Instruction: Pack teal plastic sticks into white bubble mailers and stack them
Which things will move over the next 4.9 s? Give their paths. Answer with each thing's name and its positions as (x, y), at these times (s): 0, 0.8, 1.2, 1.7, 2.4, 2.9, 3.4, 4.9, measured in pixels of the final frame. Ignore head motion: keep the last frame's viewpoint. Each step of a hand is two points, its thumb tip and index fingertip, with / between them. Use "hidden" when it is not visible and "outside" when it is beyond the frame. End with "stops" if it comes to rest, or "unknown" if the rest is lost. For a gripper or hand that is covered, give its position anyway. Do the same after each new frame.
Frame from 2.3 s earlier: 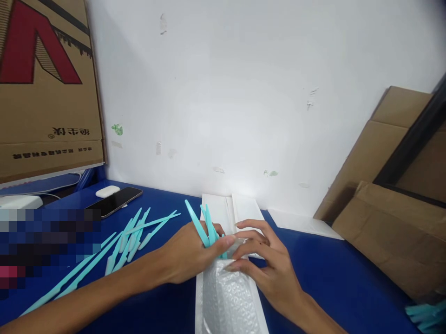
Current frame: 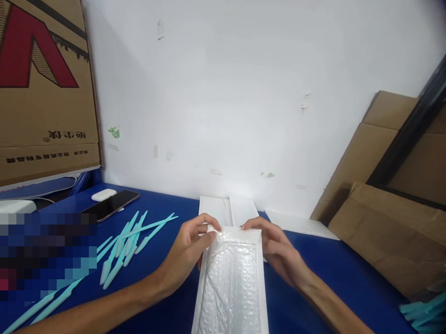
white bubble mailer: (232, 286) (214, 213) (216, 224) stops
bunch of teal plastic sticks: (122, 246) (122, 246) (122, 246) (122, 246) (122, 246) (119, 255) (119, 254) hidden
left hand: (218, 230)/(221, 236) (207, 209)/(211, 208) (208, 221)/(205, 214) (190, 206)/(186, 209) (94, 260)/(92, 261) (154, 220)/(147, 216) (163, 219)/(153, 226) unknown
right hand: (262, 252)/(245, 234) (203, 169)/(207, 173) (205, 197)/(205, 192) (223, 198)/(221, 200) (256, 235)/(252, 241) (259, 241)/(256, 247) (259, 244)/(255, 252) (257, 249)/(255, 256)

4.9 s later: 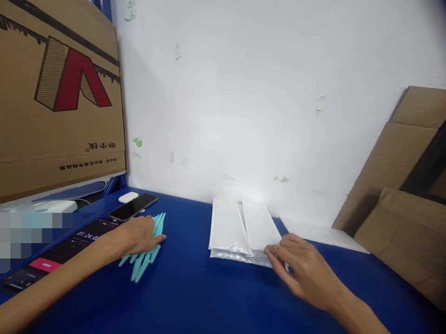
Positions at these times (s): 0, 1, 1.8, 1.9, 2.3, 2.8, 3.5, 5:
bunch of teal plastic sticks: hidden hidden (251, 272) (252, 275) (251, 281) (245, 267) (247, 273) (249, 284)
right hand: (271, 255)/(269, 262) (275, 254)/(267, 255) (282, 297)/(281, 247) (278, 296)/(273, 251) (277, 299)/(262, 256) (269, 289)/(256, 251) (255, 255)/(256, 269) (252, 259)/(245, 262)

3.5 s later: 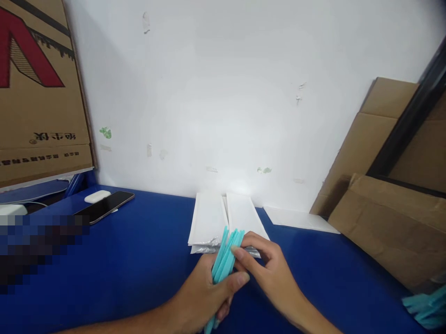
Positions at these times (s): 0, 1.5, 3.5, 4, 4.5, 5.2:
bunch of teal plastic sticks: (224, 269) (224, 281) (210, 271) (217, 271) (228, 274) (184, 128)
white bubble mailer: (301, 220) (301, 220) (301, 220) (303, 219) (294, 202) (249, 239)
left hand: (248, 271)/(237, 289) (236, 265)/(238, 310) (238, 266)/(218, 291) (237, 266)/(216, 289) (242, 271)/(221, 294) (217, 101)/(220, 167)
right hand: (234, 248)/(236, 262) (231, 253)/(225, 256) (265, 238)/(250, 223) (279, 221)/(284, 211) (295, 204)/(293, 201) unknown

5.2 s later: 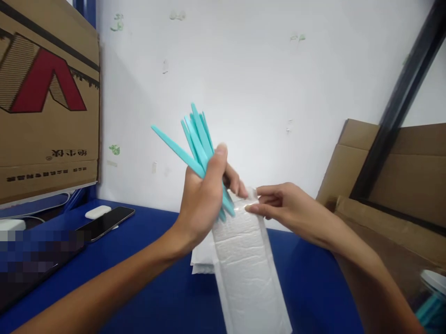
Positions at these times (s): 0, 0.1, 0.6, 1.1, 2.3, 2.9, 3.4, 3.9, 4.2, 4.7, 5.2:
bunch of teal plastic sticks: (207, 167) (213, 160) (217, 167) (217, 170) (223, 171) (221, 168) (217, 169) (218, 171) (223, 181) (225, 178) (223, 174)
white bubble mailer: (251, 257) (236, 272) (248, 273) (259, 269) (247, 271) (246, 271) (247, 272) (247, 264) (242, 259) (242, 254) (251, 255)
left hand: (232, 150)/(233, 196) (234, 139)/(245, 186) (238, 149)/(244, 183) (237, 153)/(234, 180) (242, 155)/(258, 170) (234, 150)/(255, 163) (228, 148)/(251, 162) (232, 151)/(258, 168) (245, 169)/(267, 178) (244, 161)/(263, 174) (247, 182)/(240, 194)

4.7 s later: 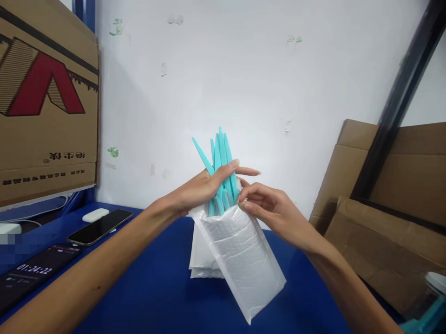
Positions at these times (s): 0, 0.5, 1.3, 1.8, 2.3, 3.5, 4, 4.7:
bunch of teal plastic sticks: (222, 178) (221, 174) (236, 174) hidden hidden hidden hidden hidden
white bubble mailer: (240, 256) (249, 257) (241, 229) (244, 228) (242, 232) (258, 263) (213, 222) (212, 239)
left hand: (242, 161)/(261, 174) (245, 182)/(239, 195) (237, 155)/(247, 153) (245, 180)/(255, 179) (244, 203)/(240, 205) (248, 186)/(258, 182) (220, 190)/(221, 195) (196, 217)/(192, 217)
right hand: (243, 204)/(240, 205) (245, 194)/(241, 192) (259, 180)/(257, 176) (268, 178)/(267, 172) (263, 184)/(270, 173) (287, 197)/(284, 188) (203, 172)/(204, 178) (243, 198)/(241, 197)

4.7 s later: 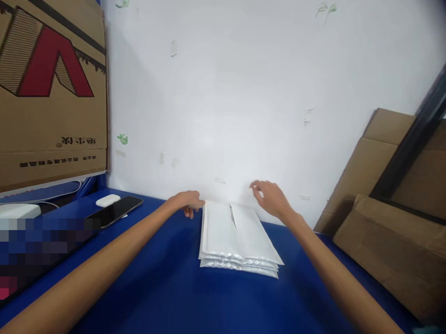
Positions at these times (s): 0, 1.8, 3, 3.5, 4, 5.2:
left hand: (205, 208)/(200, 208) (195, 211)/(193, 219) (198, 202)/(195, 205) (190, 197)/(194, 200) (184, 188)/(185, 192) (183, 204)/(180, 209)
right hand: (253, 191)/(251, 190) (276, 232)/(287, 247) unknown

